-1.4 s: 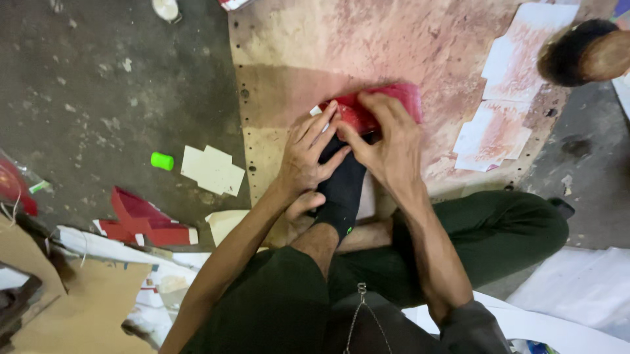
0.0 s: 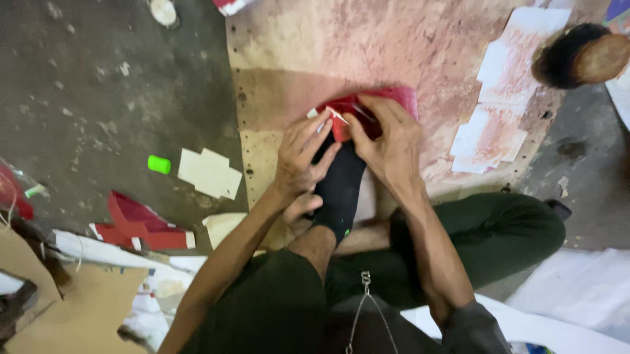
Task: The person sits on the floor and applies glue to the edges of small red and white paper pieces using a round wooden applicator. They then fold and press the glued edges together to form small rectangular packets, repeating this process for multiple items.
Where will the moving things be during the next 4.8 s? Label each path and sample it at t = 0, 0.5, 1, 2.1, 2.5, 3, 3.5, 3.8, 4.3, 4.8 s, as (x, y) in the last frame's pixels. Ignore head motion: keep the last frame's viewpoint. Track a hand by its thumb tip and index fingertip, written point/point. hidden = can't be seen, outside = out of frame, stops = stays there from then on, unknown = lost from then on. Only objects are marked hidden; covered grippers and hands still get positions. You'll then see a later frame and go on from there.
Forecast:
red folded paper box blank: (362, 108) (363, 103) (364, 97) (378, 100) (363, 117) (386, 113) (366, 101) (365, 109) (368, 107) (364, 127)
left hand: (338, 143)/(330, 116) (341, 144)/(330, 115) (337, 131)/(324, 99) (378, 102)/(386, 62) (371, 108)/(374, 95) (381, 123)/(390, 101) (368, 119)/(375, 58) (371, 124)/(346, 71) (342, 111)/(342, 97) (358, 131)/(356, 101)
right hand: (352, 112)/(364, 93) (348, 111)/(359, 96) (353, 108)/(359, 92) (392, 103)/(428, 73) (394, 103)/(398, 85) (453, 92)/(465, 67) (363, 133)/(399, 63) (378, 112)/(403, 55) (357, 135)/(405, 77) (370, 130)/(395, 87)

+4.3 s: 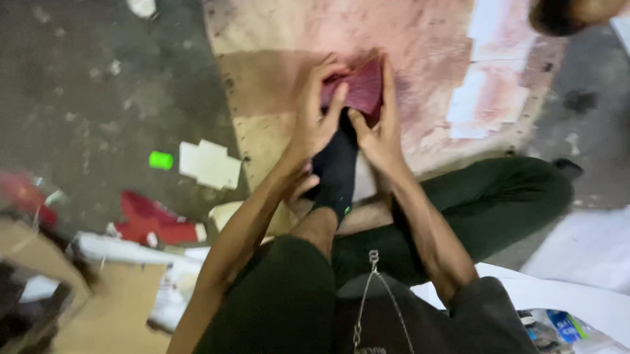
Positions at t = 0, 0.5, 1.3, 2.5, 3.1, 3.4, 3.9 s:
red folded paper box blank: (356, 90) (357, 113) (360, 47) (193, 139) (153, 245) (150, 240) (164, 204)
left hand: (337, 102)/(337, 88) (354, 120)/(349, 90) (348, 61)/(337, 45) (205, 172)/(207, 154) (190, 253)/(173, 260) (206, 242)/(181, 239) (201, 154)/(181, 144)
right hand: (351, 123)/(393, 61) (367, 119)/(388, 74) (309, 113)/(353, 51) (197, 117)/(214, 44) (174, 230)/(145, 192) (175, 233)/(154, 208) outside

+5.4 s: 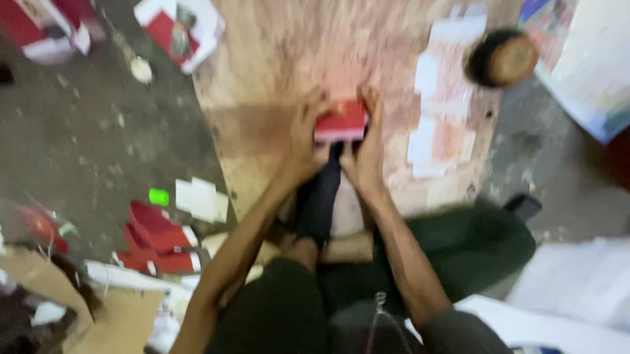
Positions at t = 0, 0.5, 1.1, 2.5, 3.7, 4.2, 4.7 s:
bunch of red and white paper blanks: (341, 121) (344, 108) (343, 145) (359, 160) (368, 140) (363, 131) (372, 130)
left hand: (341, 135)/(338, 110) (331, 111)/(326, 91) (330, 139)/(335, 123) (342, 170)/(335, 160) (348, 162)/(333, 123) (338, 179)/(355, 166) (365, 162)/(375, 137)
right hand: (348, 138)/(383, 97) (345, 110)/(356, 94) (345, 151)/(355, 131) (364, 165)/(372, 159) (369, 152)/(404, 134) (363, 147)/(402, 119) (390, 140)/(431, 119)

